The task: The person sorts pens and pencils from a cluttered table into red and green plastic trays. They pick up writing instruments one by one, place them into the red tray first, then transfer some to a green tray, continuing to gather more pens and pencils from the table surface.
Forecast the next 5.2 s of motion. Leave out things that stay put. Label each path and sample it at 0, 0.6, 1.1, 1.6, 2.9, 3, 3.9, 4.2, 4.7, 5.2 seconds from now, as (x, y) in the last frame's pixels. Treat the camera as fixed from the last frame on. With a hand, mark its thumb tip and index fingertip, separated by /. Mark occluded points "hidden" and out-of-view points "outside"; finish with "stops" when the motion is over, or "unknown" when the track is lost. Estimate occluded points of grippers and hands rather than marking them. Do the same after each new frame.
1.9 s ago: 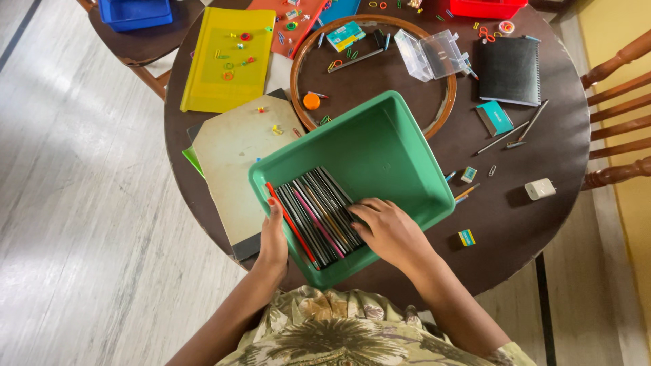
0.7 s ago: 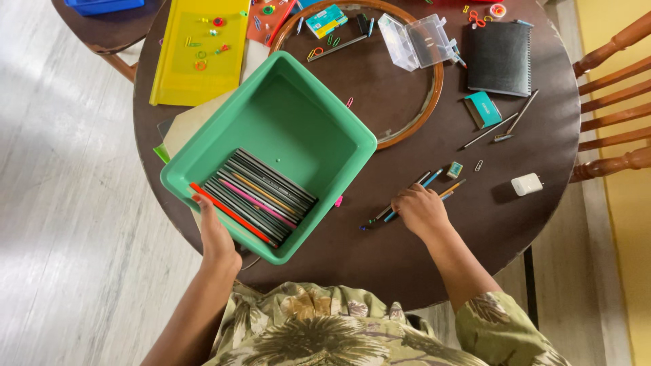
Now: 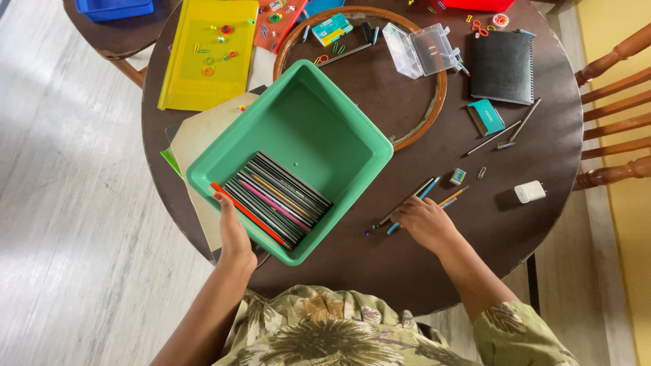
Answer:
green plastic tray: (290, 162) (300, 175) (329, 190) (339, 195) (236, 163) (235, 163) (316, 177) (328, 180) (321, 182) (293, 195)
blue pencil: (414, 205) (445, 198) (329, 169) (322, 211) (234, 173) (235, 175) (296, 192) (301, 194) (297, 198) (277, 238)
dark grey pencil: (405, 201) (405, 201) hidden hidden (389, 173) (387, 173) (323, 159) (320, 174) (315, 185) (301, 206)
left hand: (217, 195)/(235, 186) (225, 206)/(248, 195) (249, 212)/(259, 204) (253, 218)/(272, 208) (168, 218)/(183, 205) (169, 217)/(183, 204) (231, 212)/(252, 201) (240, 213)/(259, 201) (234, 214)/(256, 203) (207, 232)/(232, 211)
right hand: (401, 225)/(395, 220) (415, 206)/(404, 199) (348, 162)/(347, 142) (335, 185)/(332, 169) (392, 186)/(379, 179) (387, 184)/(379, 180) (333, 172)/(328, 144) (330, 186)/(323, 158) (346, 208)/(326, 193) (350, 242)/(347, 229)

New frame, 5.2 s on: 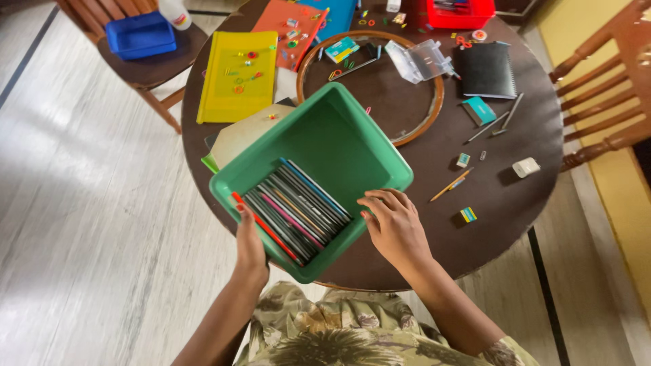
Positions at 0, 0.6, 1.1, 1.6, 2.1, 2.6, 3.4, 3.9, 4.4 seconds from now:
green plastic tray: (311, 182) (290, 201) (297, 176) (322, 167) (341, 176) (374, 178) (329, 175) (370, 184) (404, 201)
blue pencil: (313, 191) (299, 207) (309, 186) (336, 175) (353, 183) (382, 185) (339, 184) (378, 191) (408, 203)
dark grey pencil: (319, 189) (304, 205) (315, 184) (340, 172) (357, 180) (385, 182) (343, 181) (382, 188) (411, 201)
yellow pencil: (451, 185) (451, 185) (451, 185) (444, 216) (507, 177) (495, 185) (481, 189) (491, 196) (500, 203)
black striped pencil: (486, 127) (486, 127) (486, 127) (486, 127) (486, 127) (486, 127) (486, 127) (510, 162) (507, 171)
left hand: (241, 208)/(256, 200) (229, 242)/(242, 229) (249, 227)/(252, 212) (284, 215)/(283, 199) (303, 214)/(304, 209) (335, 208)/(330, 206) (300, 222)/(296, 218) (331, 219)/(329, 217) (362, 216)/(349, 216)
right hand: (365, 212)/(362, 201) (446, 220)/(447, 212) (448, 203)/(446, 197) (424, 238)/(426, 237) (462, 190)/(456, 184) (458, 179)/(466, 181) (445, 187)/(452, 184) (463, 196)/(469, 190) (476, 198)/(482, 193)

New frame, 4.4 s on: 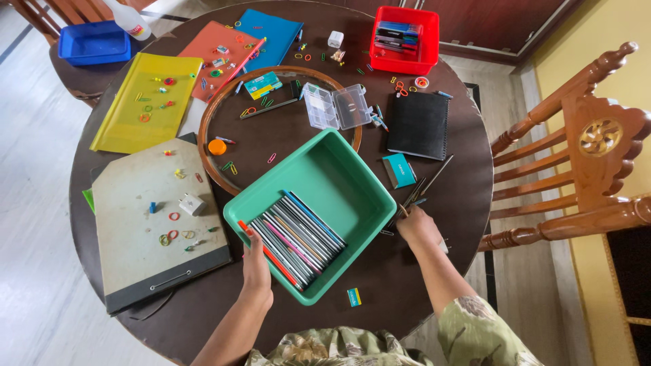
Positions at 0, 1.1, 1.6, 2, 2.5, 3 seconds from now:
green plastic tray: (310, 216) (321, 208) (322, 206) (329, 210) (334, 213) (329, 209)
blue pencil: (313, 219) (318, 211) (322, 213) (329, 216) (332, 217) (328, 214)
dark grey pencil: (317, 217) (321, 209) (326, 210) (333, 215) stops
yellow pencil: (419, 226) (372, 233) (377, 236) (382, 191) (343, 206) (333, 208)
black striped pencil: (410, 197) (315, 194) (322, 205) stops
left hand: (251, 229)/(254, 226) (252, 223)/(263, 214) (250, 221)/(263, 212) (257, 219)/(270, 212) (262, 220)/(273, 216) (256, 223)/(273, 217)
right hand: (398, 218)/(409, 212) (341, 225)/(344, 223) (347, 226)/(354, 224) (373, 170)/(365, 179) (345, 200)/(352, 192) (356, 226)/(357, 220)

